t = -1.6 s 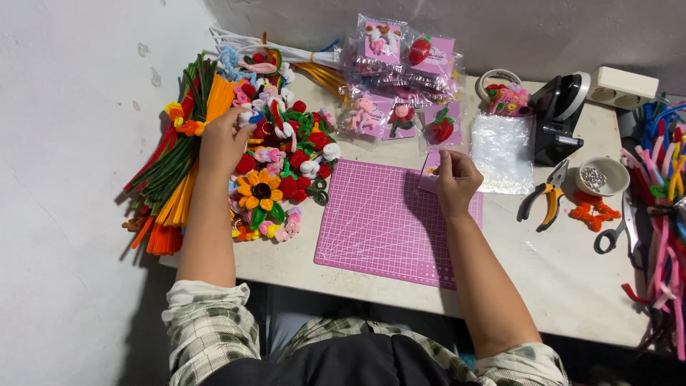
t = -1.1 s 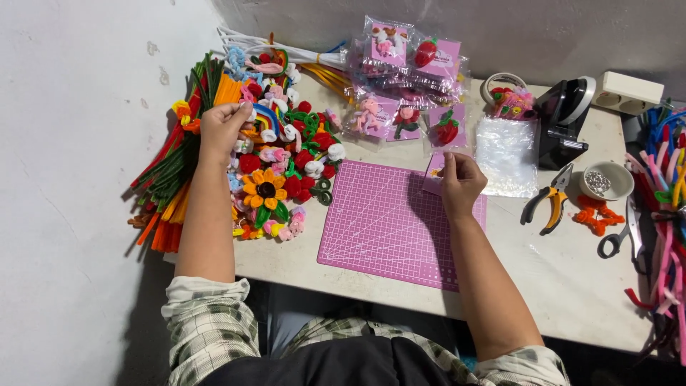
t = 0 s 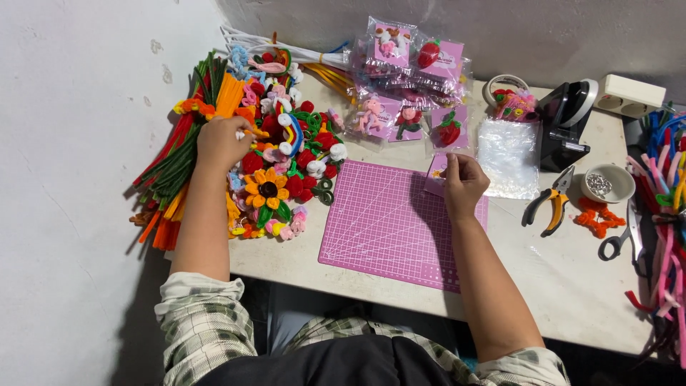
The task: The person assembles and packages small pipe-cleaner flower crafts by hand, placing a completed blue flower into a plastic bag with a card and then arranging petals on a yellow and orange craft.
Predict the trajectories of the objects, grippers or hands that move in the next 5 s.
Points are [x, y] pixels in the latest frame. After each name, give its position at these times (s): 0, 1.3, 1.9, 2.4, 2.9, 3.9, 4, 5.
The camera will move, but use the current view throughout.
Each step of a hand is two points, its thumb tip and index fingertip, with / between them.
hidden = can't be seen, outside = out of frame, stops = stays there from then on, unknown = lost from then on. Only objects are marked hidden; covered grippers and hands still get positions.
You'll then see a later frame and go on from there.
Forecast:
light blue pipe-cleaner flower: [235, 180] [235, 180] [235, 180] [238, 181] [245, 158] [409, 172] [408, 172] [403, 180]
pink backing card: [438, 174] [437, 175] [437, 175] [437, 175] [436, 175] [458, 171] stops
pipe-cleaner rainbow with white clouds: hidden [245, 144] [236, 122] [256, 104] stops
small orange pipe-cleaner flower: [249, 124] [287, 144] stops
left hand: [248, 137]/[249, 133] [242, 109]/[238, 84] [228, 110]/[224, 100] [237, 175]/[245, 160] [242, 172]/[241, 145] [417, 172]/[410, 171] [415, 173]/[409, 168] [400, 165]/[400, 163]
right hand: [452, 153]/[449, 156] [453, 153]/[449, 156] [453, 154]/[448, 156] [452, 153]/[448, 156] [453, 154]/[448, 156] [411, 167]/[417, 167] [411, 168]/[416, 169] [407, 175]/[415, 158]

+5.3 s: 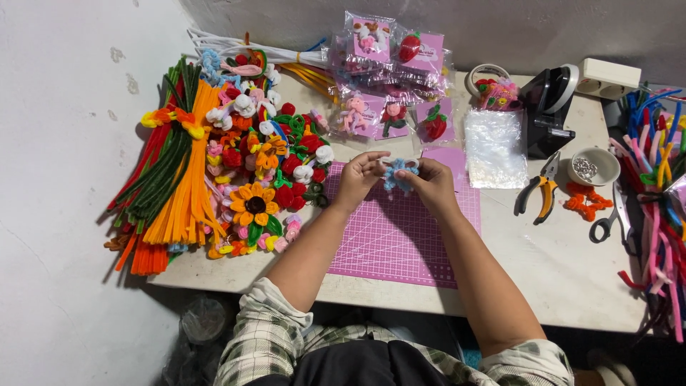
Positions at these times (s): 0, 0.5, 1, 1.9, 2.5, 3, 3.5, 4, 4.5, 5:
left hand: [388, 165]/[389, 153] [402, 177]/[396, 162] [398, 170]/[393, 166] [395, 168]/[388, 166] [396, 171]/[388, 168] [395, 168]/[387, 169] [395, 171]/[387, 172] [395, 170]/[388, 169] [397, 172]/[387, 162] [386, 160]/[387, 155]
right hand: [398, 172]/[404, 168] [399, 172]/[404, 162] [407, 173]/[401, 159] [404, 170]/[405, 159] [401, 167]/[401, 167] [406, 169]/[405, 160] [403, 170]/[404, 169] [406, 169]/[404, 168] [420, 161]/[417, 147] [399, 171]/[402, 165]

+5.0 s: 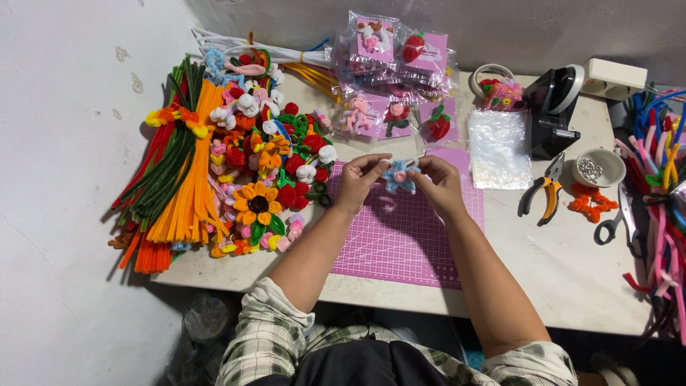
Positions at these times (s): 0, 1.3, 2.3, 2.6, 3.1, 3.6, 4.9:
left hand: [390, 161]/[391, 155] [393, 173]/[395, 173] [400, 168]/[395, 164] [406, 174]/[397, 169] [408, 173]/[397, 166] [400, 177]/[392, 163] [399, 174]/[391, 165]

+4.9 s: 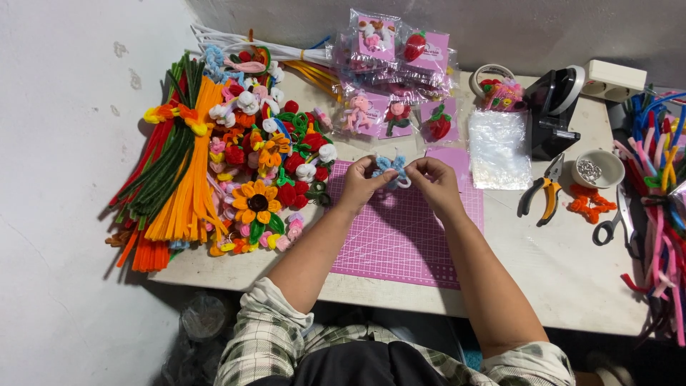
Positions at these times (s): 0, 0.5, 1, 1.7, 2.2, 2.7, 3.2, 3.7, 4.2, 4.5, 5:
left hand: [399, 173]/[391, 164] [401, 175]/[388, 164] [402, 178]/[392, 156] [398, 174]/[386, 163] [396, 168]/[380, 162] [399, 170]/[384, 165] [398, 168]/[383, 166] [399, 169]/[382, 165] [402, 171]/[385, 167] [401, 170]/[385, 166] [388, 160]/[384, 156]

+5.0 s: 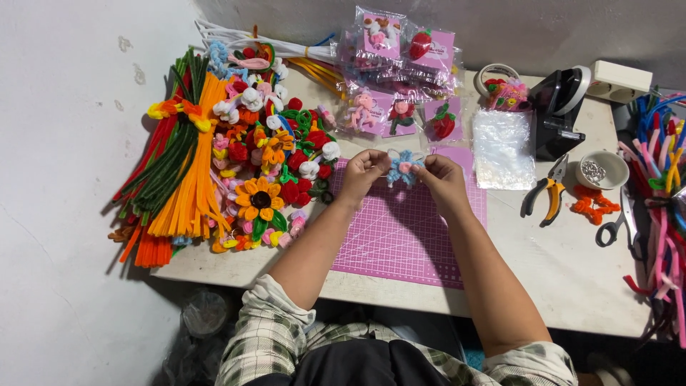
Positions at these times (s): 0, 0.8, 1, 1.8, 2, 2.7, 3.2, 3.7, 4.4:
left hand: [391, 159]/[387, 154] [392, 159]/[391, 161] [395, 166]/[390, 167] [389, 170]/[389, 164] [388, 170]/[389, 163] [390, 170]/[390, 164] [387, 159]/[387, 145] [410, 169]/[392, 176] [403, 160]/[390, 165]
right hand: [409, 166]/[414, 168] [404, 168]/[407, 170] [403, 168]/[408, 171] [397, 172]/[402, 176] [399, 172]/[405, 175] [399, 171]/[402, 174] [407, 167]/[410, 171] [412, 164]/[411, 167] [402, 172]/[404, 172]

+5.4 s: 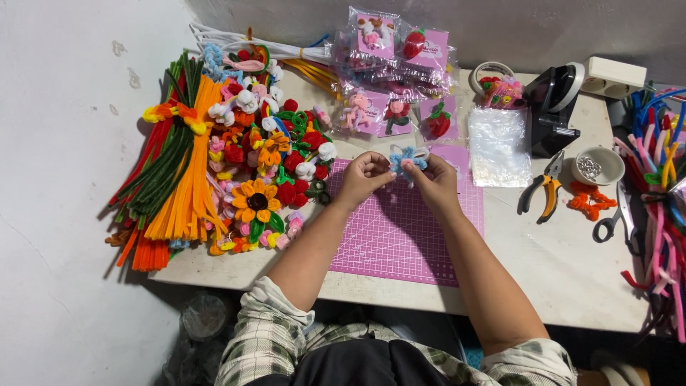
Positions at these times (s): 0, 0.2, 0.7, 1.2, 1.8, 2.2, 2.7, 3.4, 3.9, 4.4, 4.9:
light blue pipe-cleaner flower: [406, 164] [407, 165] [407, 168] [406, 167] [406, 168] [405, 169] [399, 177] [398, 181] [398, 182] [393, 168] [397, 167]
left hand: [396, 176]/[388, 162] [393, 171]/[384, 157] [394, 172]/[378, 158] [395, 173]/[380, 158] [398, 173]/[389, 163] [390, 164]/[388, 161] [399, 174]/[394, 165] [401, 179]/[395, 162] [403, 179]/[391, 160] [388, 157]/[382, 152] [386, 159]/[389, 158]
right hand: [404, 163]/[409, 165] [394, 167]/[404, 167] [394, 172]/[405, 177] [396, 171]/[404, 173] [394, 171]/[405, 175] [393, 173]/[402, 176] [388, 182]/[399, 183] [403, 167]/[404, 166] [407, 163]/[402, 169] [396, 173]/[399, 172] [412, 163]/[409, 161]

